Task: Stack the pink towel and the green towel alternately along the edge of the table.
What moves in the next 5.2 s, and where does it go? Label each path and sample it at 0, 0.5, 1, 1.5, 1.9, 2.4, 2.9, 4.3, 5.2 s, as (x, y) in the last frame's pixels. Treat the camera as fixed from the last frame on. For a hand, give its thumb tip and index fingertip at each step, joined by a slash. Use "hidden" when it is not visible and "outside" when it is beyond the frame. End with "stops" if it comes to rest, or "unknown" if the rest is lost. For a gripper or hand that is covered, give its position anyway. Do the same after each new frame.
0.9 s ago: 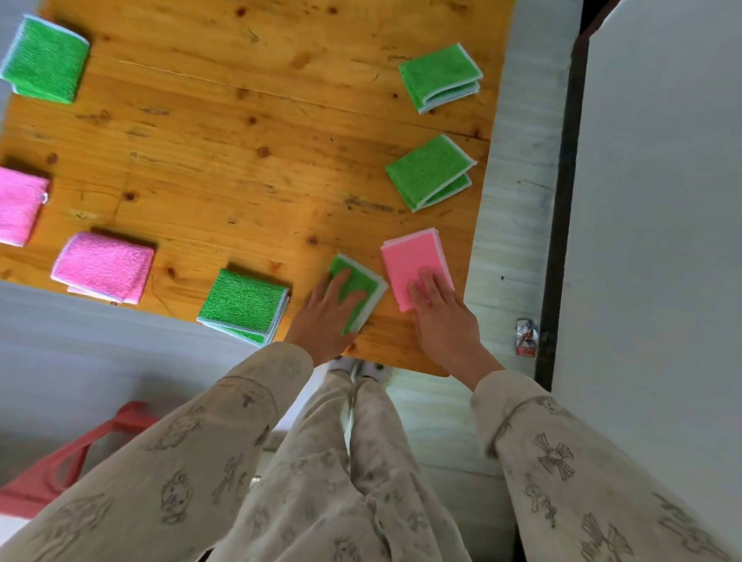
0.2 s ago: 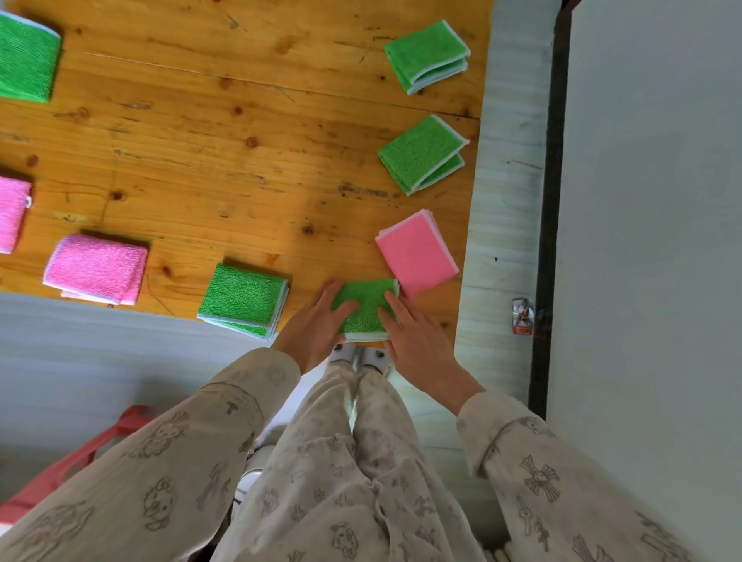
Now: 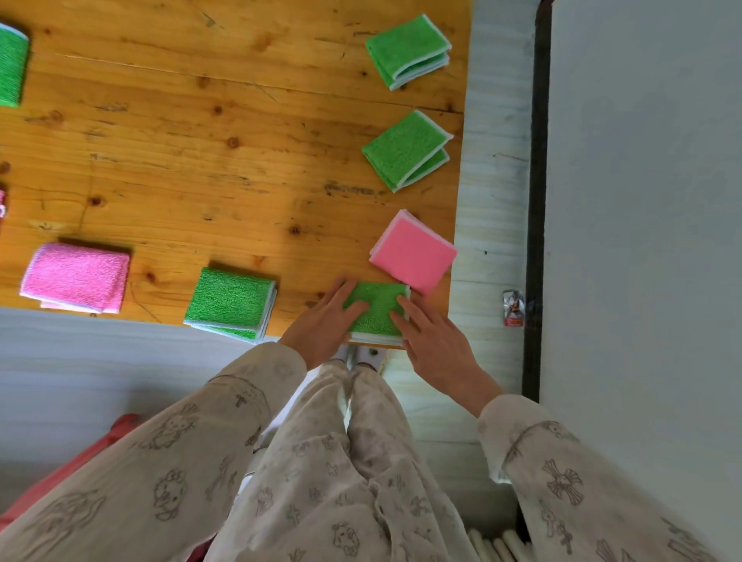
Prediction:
folded green towel: (408, 51) (408, 51) (408, 51) (408, 51) (408, 51) (408, 41) (440, 1) stops
folded green towel: (407, 151) (407, 151) (407, 151) (407, 151) (407, 151) (407, 151) (407, 151) (438, 82) (451, 60)
left hand: (346, 325)/(364, 296) (368, 316)/(374, 289) (400, 252)/(398, 226) (452, 168)/(432, 140) (408, 71)/(384, 53) (416, 85)/(389, 69) (464, 33)/(434, 28) (457, 121)/(418, 118) (448, 266)/(429, 284)
right hand: (408, 357)/(400, 323) (426, 327)/(419, 316) (491, 246)/(474, 233) (546, 128)/(520, 114) (472, 54)/(447, 48) (446, 52)/(428, 58) outside (432, 53)/(420, 68) (413, 199)/(376, 203)

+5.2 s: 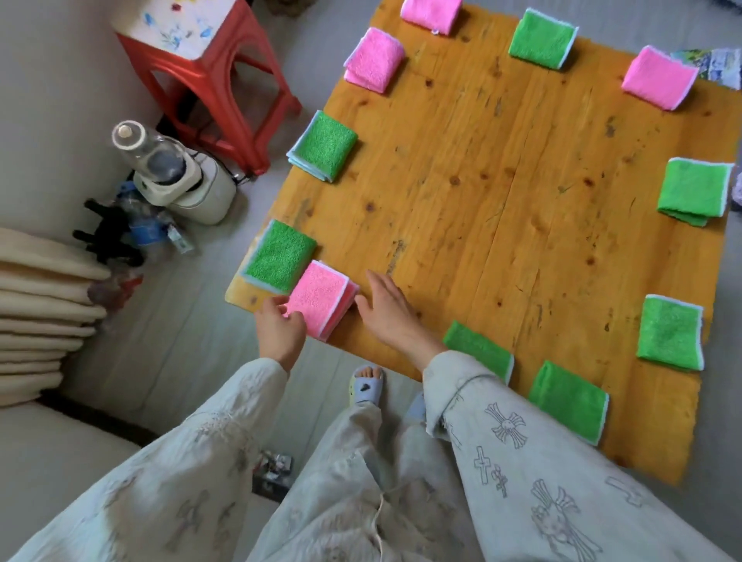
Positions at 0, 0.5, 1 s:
folded pink towel: (321, 299) (340, 303) (360, 316)
left hand: (291, 314)/(285, 298) (331, 318)/(320, 301) (333, 320)/(332, 289)
right hand: (357, 292)/(367, 266) (362, 312)/(371, 289) (369, 334)/(373, 325)

